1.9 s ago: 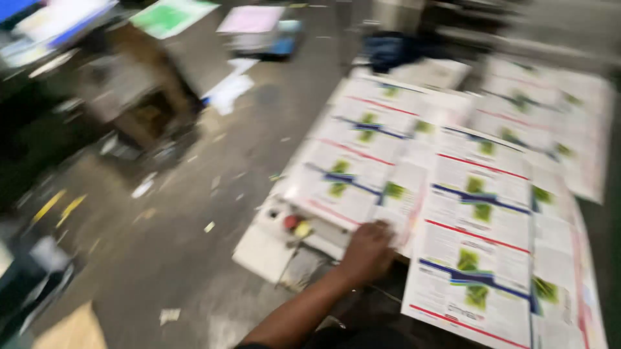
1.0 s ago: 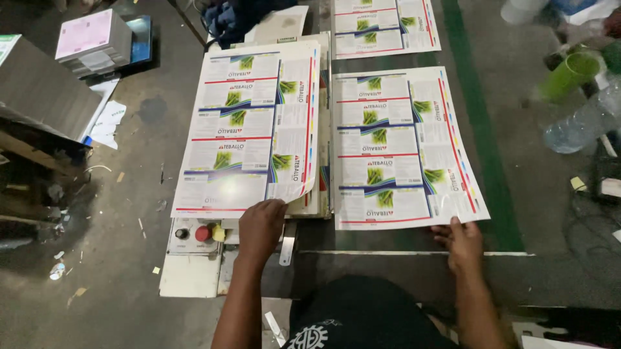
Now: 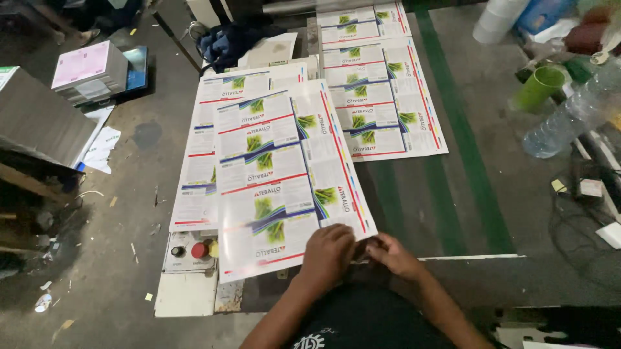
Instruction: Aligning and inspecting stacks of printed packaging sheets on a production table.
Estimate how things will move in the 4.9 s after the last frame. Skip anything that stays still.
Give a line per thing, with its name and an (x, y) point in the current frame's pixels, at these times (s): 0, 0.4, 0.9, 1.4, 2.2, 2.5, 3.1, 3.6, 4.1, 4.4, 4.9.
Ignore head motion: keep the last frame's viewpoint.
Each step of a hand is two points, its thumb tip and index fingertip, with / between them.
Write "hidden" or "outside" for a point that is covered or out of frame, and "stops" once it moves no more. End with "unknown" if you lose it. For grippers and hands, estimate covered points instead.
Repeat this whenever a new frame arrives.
printed packaging sheet: (286, 176) (321, 185) (402, 181) (399, 184) (365, 89) stops
printed packaging sheet: (209, 145) (209, 145) (209, 145) (209, 145) (239, 153) (279, 182) (331, 186) (397, 184) (408, 184) (392, 172) (390, 136)
printed packaging sheet: hidden hidden hidden hidden hidden (213, 153) (213, 153) (213, 153) (247, 144) (251, 154) (259, 152)
left hand: (352, 243)/(348, 238) (335, 240)/(332, 225) (290, 236)/(284, 209) (286, 229)/(279, 217) (275, 211)/(272, 209) (349, 235)/(346, 231) (315, 231)/(312, 220) (284, 227)/(275, 206) (269, 203)/(267, 201) (283, 209)/(279, 210) (281, 211)/(280, 209)
right hand: (371, 246)/(364, 235) (412, 234)/(406, 228) (488, 248)/(488, 241) (477, 251)/(479, 247) (443, 229)/(444, 221) (388, 240)/(381, 228) (420, 237)/(416, 231) (478, 251)/(477, 244) (484, 262)/(484, 255) (466, 250)/(465, 244) (456, 238)/(456, 230)

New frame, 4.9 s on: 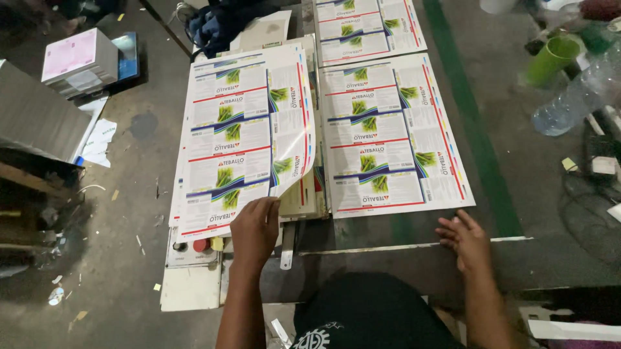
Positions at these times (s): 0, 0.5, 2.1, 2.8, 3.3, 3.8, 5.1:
printed packaging sheet: (247, 143) (298, 172) (419, 172) (392, 147) hidden hidden (345, 43)
printed packaging sheet: hidden (206, 134) (242, 131) (235, 139) (471, 203) (493, 232) (391, 176)
printed packaging sheet: hidden hidden hidden hidden (445, 126) (445, 126) (226, 138)
left hand: (278, 202)/(276, 200) (361, 237)/(355, 234) (275, 209)/(270, 203) (266, 199)/(263, 198) (484, 309)/(484, 301) (467, 320)/(476, 311) (251, 193)/(247, 190)
right hand: (456, 218)/(456, 210) (379, 236)/(370, 229) (483, 243)/(483, 236) (451, 210)/(450, 204) unknown

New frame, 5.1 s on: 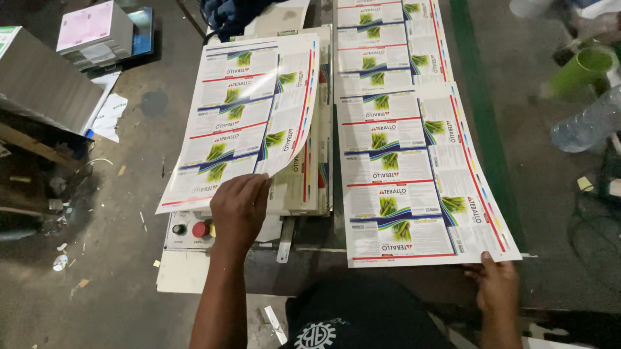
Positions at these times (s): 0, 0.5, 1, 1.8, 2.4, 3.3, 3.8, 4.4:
printed packaging sheet: (419, 174) (406, 163) (390, 24) stops
printed packaging sheet: (247, 124) (255, 140) (261, 145) (311, 173) (391, 174) (422, 174) (408, 146) (402, 44)
printed packaging sheet: hidden hidden hidden (234, 127) (234, 127) (251, 132) (257, 146) (300, 185)
left hand: (268, 181)/(265, 178) (287, 200)/(284, 199) (288, 201)/(285, 199) (367, 250)/(363, 231) (291, 217)/(278, 186) (277, 193)/(273, 192) (293, 199)/(291, 198) (369, 239)/(365, 236)
right hand: (484, 254)/(486, 247) (466, 242)/(466, 236) (451, 224)/(456, 214) (389, 232)/(382, 229) (468, 238)/(468, 230) (481, 252)/(479, 246) (463, 213)/(462, 208) (398, 238)/(391, 227)

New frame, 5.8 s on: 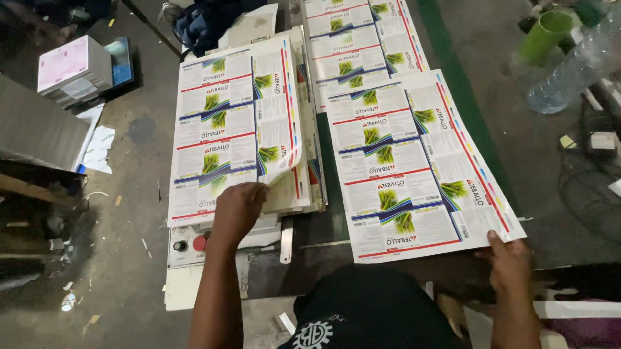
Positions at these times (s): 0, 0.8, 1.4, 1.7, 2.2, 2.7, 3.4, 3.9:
printed packaging sheet: (417, 165) (388, 146) (352, 42) stops
printed packaging sheet: (236, 131) (238, 148) (281, 172) (302, 179) (372, 157) (405, 164) (406, 166) (389, 145)
printed packaging sheet: hidden hidden (197, 136) (197, 136) (197, 136) (216, 136) (234, 138) (225, 146)
left hand: (267, 192)/(264, 191) (283, 203)/(278, 205) (358, 231)/(350, 229) (374, 245)/(366, 233) (290, 205)/(279, 188) (280, 207)/(272, 198) (286, 199)/(282, 200) (288, 199)/(283, 200)
right hand: (490, 233)/(494, 224) (456, 208)/(458, 199) (404, 224)/(398, 214) (390, 228)/(382, 228) (448, 213)/(444, 207) (479, 230)/(479, 223) (482, 234)/(482, 227) (454, 209)/(454, 204)

